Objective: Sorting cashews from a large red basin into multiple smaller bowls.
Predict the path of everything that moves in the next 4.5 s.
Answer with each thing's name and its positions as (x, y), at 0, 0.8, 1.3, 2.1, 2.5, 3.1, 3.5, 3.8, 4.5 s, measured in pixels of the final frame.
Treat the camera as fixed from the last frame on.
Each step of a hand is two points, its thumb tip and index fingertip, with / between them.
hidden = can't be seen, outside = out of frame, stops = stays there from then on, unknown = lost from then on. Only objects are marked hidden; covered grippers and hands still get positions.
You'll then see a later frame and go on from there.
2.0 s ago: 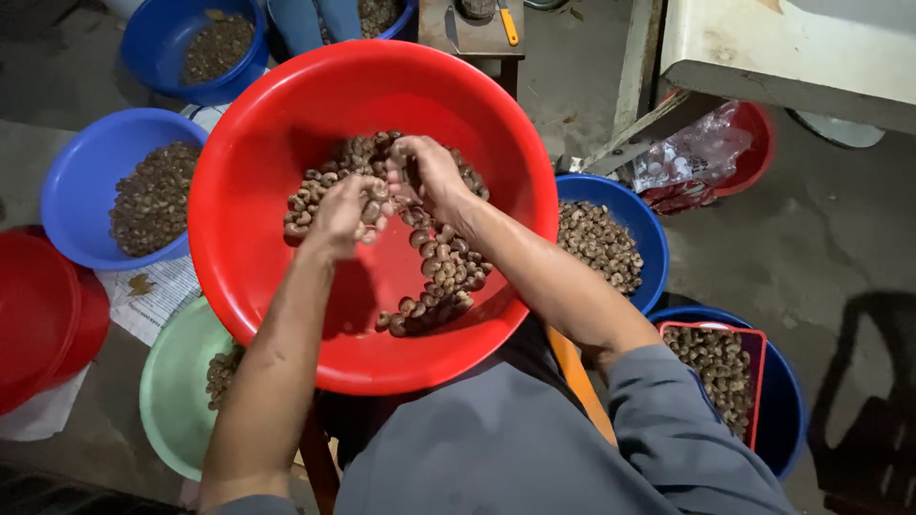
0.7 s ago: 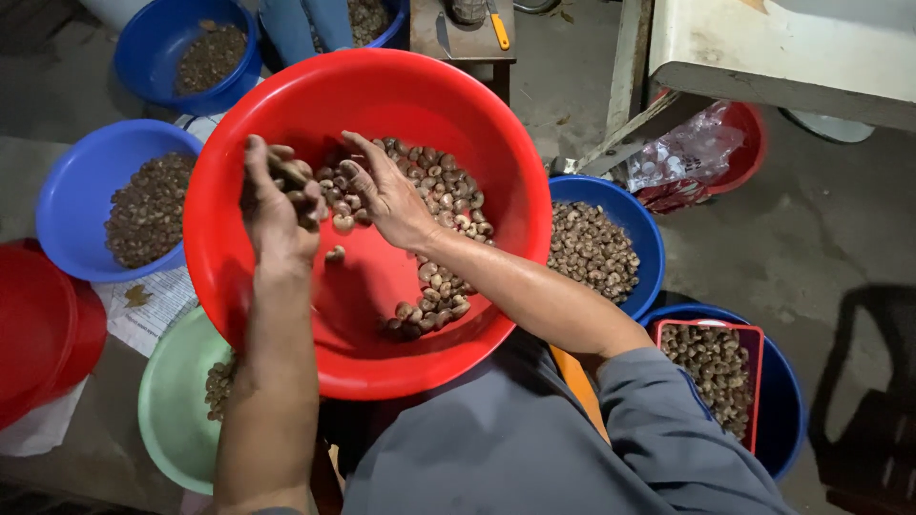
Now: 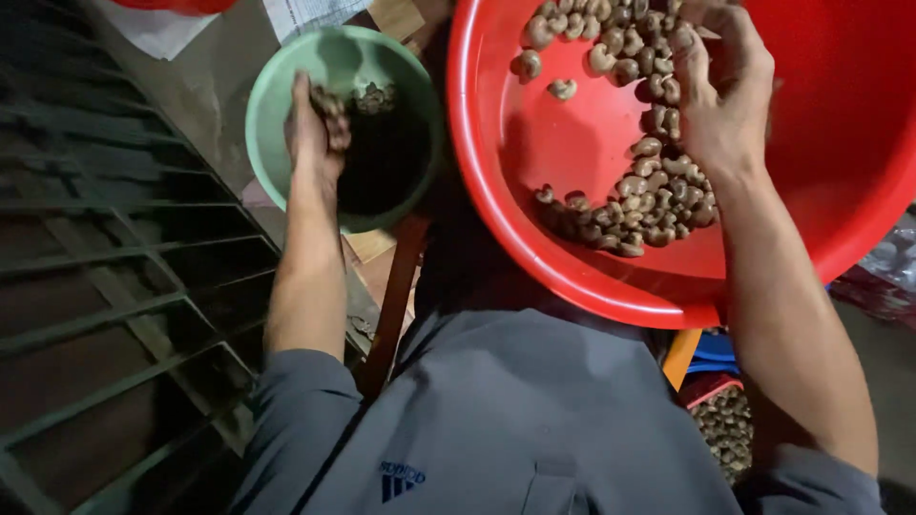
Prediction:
left hand: (297, 74)/(323, 93) (234, 7)/outside (555, 46)/(560, 56) (570, 43)/(584, 41) (559, 72)/(569, 50) (537, 73)/(536, 57) (561, 64)/(553, 44) (576, 56)/(569, 38) outside
right hand: (685, 37)/(683, 20) (655, 70)/(665, 47) (593, 117)/(618, 94) (590, 95)/(603, 73) (582, 94)/(597, 52) (589, 94)/(599, 65) (566, 120)/(595, 68) (564, 127)/(597, 68) (571, 108)/(595, 63)

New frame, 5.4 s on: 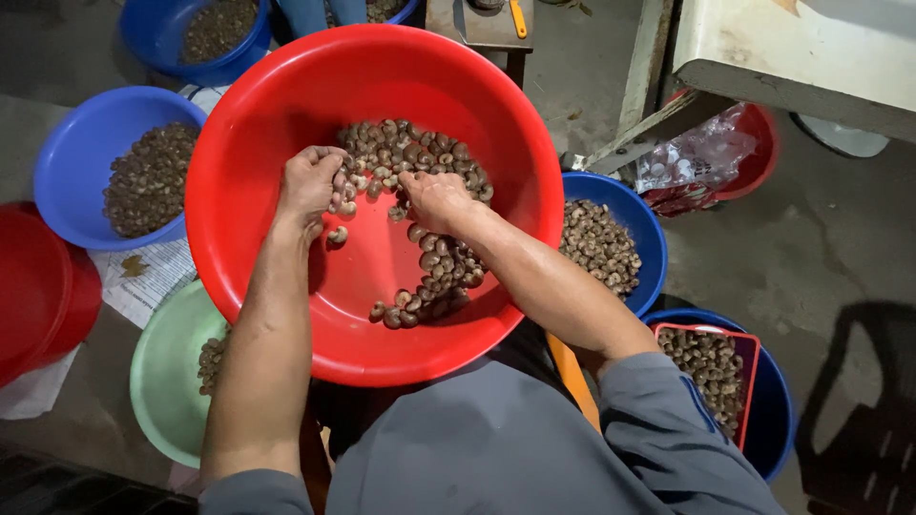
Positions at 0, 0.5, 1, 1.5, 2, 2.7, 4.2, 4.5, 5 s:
handful of cashews: (338, 183) hidden hidden hidden hidden (312, 165) hidden hidden hidden
left hand: (336, 159)/(342, 155) (347, 219)/(333, 222) (352, 223)/(333, 214) (364, 208)/(340, 204) (358, 213)/(342, 211) (302, 121)/(318, 140) (361, 238)/(339, 229) (357, 233)/(337, 224) (346, 232)/(329, 228)
right hand: (413, 215)/(414, 188) (412, 215)/(413, 189) (411, 217)/(412, 190) (409, 221)/(412, 188) (409, 218)/(411, 189) (409, 223)/(400, 192) (412, 157)/(410, 163) (398, 209)/(408, 190) (394, 219)/(408, 193)

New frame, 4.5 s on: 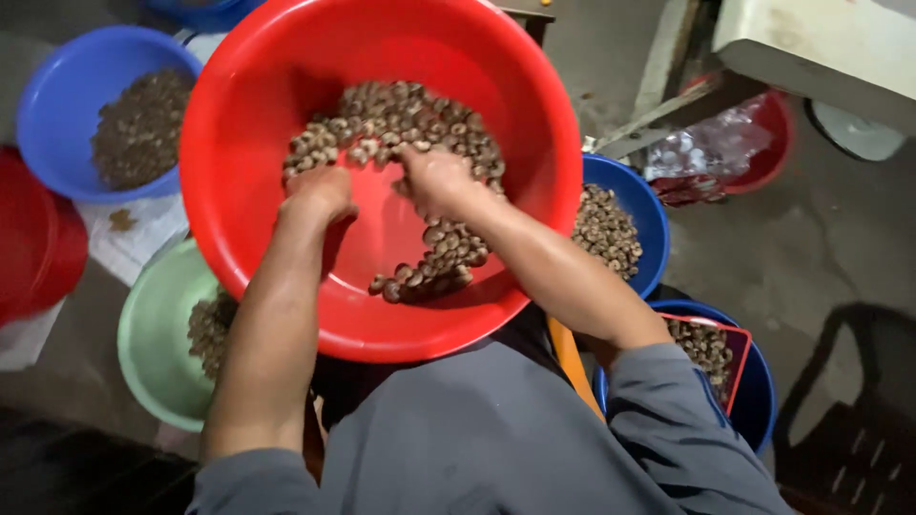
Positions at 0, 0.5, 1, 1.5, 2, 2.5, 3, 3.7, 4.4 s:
left hand: (356, 208)/(335, 198) (345, 208)/(326, 202) (350, 198)/(336, 191) (340, 108)/(340, 117) (343, 122)/(339, 130) (357, 154)/(356, 150) (387, 169)/(382, 149) (383, 171)/(372, 163) (385, 186)/(374, 173)
right hand: (399, 186)/(411, 165) (396, 196)/(411, 168) (402, 133)/(399, 145) (411, 177)/(421, 152) (412, 186)/(424, 154) (404, 178)/(420, 174) (406, 109)/(421, 133) (410, 185)/(418, 159) (410, 179)/(412, 153)

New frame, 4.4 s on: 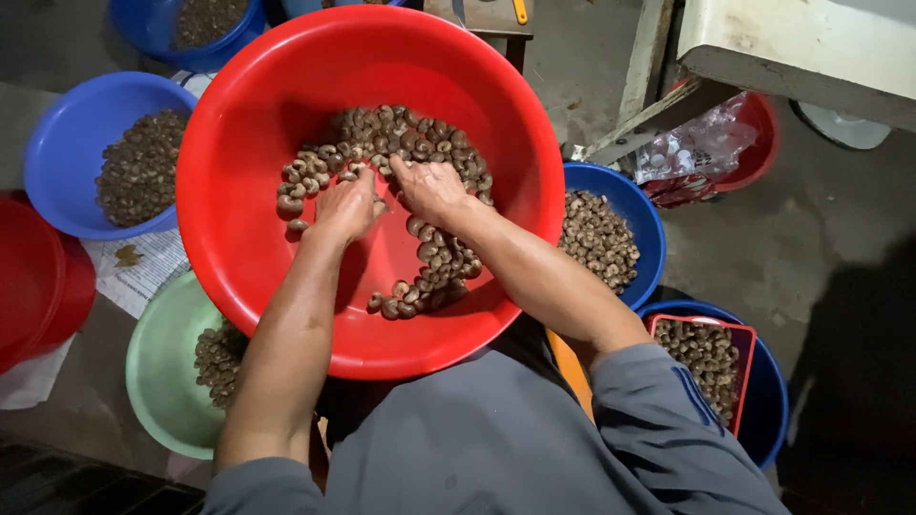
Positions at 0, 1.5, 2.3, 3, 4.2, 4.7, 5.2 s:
handful of cashews: hidden (380, 140) (350, 147) (188, 256) hidden hidden hidden
left hand: (380, 205)/(369, 193) (359, 121)/(370, 132) (337, 107)/(349, 125) (138, 238)/(175, 227) (322, 138)/(328, 131) (336, 176)/(338, 170) (338, 182)/(335, 170)
right hand: (403, 197)/(404, 173) (368, 144)/(360, 123) (344, 159)/(352, 101) (383, 157)/(371, 123) (416, 157)/(407, 144) (400, 210)/(401, 196) (404, 218)/(406, 194)

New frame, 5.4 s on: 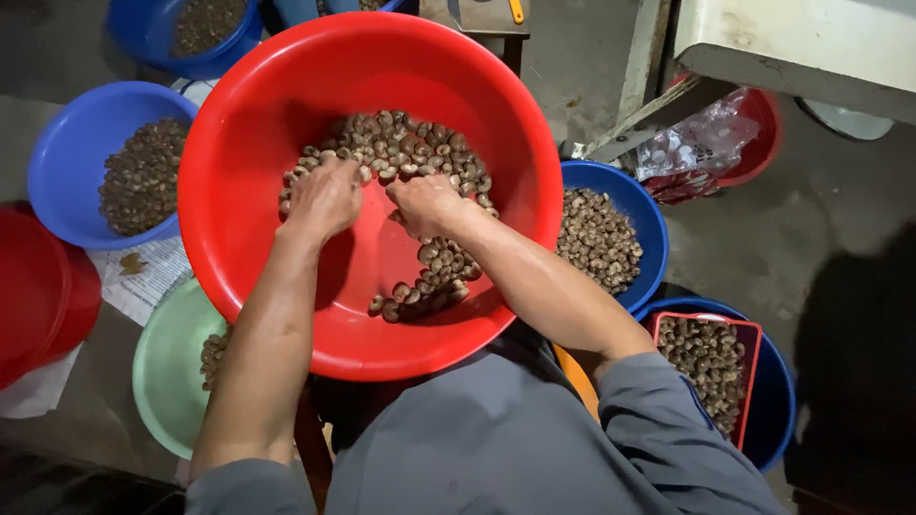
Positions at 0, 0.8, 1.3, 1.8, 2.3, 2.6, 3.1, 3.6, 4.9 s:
right hand: (406, 230)/(404, 200) (408, 236)/(403, 208) (393, 196)/(401, 185) (427, 178)/(426, 151) (419, 192)/(423, 167) (418, 195)/(421, 172) (420, 190)/(426, 178) (415, 197)/(427, 183) (400, 202)/(396, 168)

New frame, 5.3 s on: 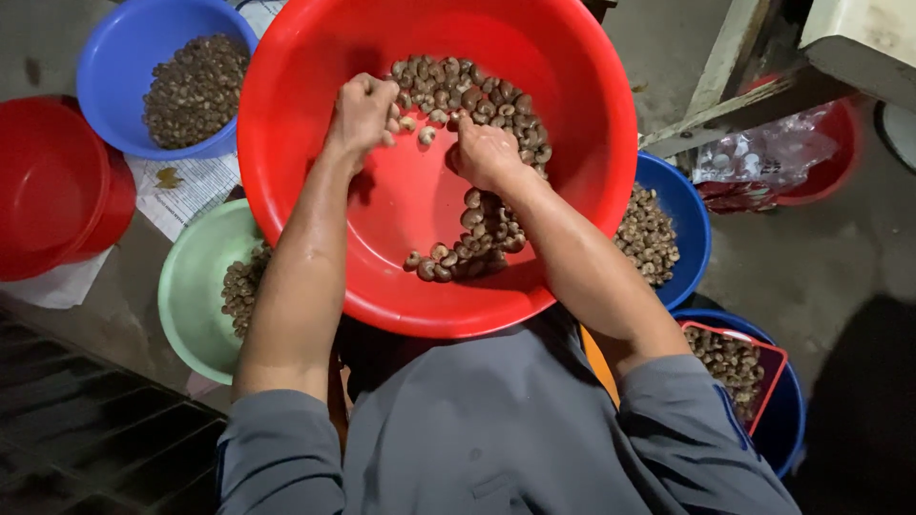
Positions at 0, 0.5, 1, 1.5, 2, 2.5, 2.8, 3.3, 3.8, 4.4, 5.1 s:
handful of cashews: (391, 117) (389, 117) (388, 116) hidden hidden hidden (410, 113) (420, 113) (409, 94) (221, 194) hidden
left hand: (390, 93)/(392, 95) (400, 139)/(395, 124) (385, 93)/(392, 88) (426, 132)/(412, 127) (424, 147)/(409, 130) (422, 136)/(415, 135) (416, 77)/(424, 94) (408, 58)/(417, 84) (402, 60)/(406, 80) (176, 160)/(200, 167) (223, 275)/(228, 272)
right hand: (455, 152)/(469, 121) (440, 168)/(458, 147) (434, 173)/(443, 148) (452, 178)/(453, 158) (453, 183)/(459, 167) (432, 126)/(448, 129) (467, 65)/(453, 75) (415, 93)/(409, 76) (407, 85)/(425, 32) (421, 128)/(420, 95) (518, 147)/(501, 111)

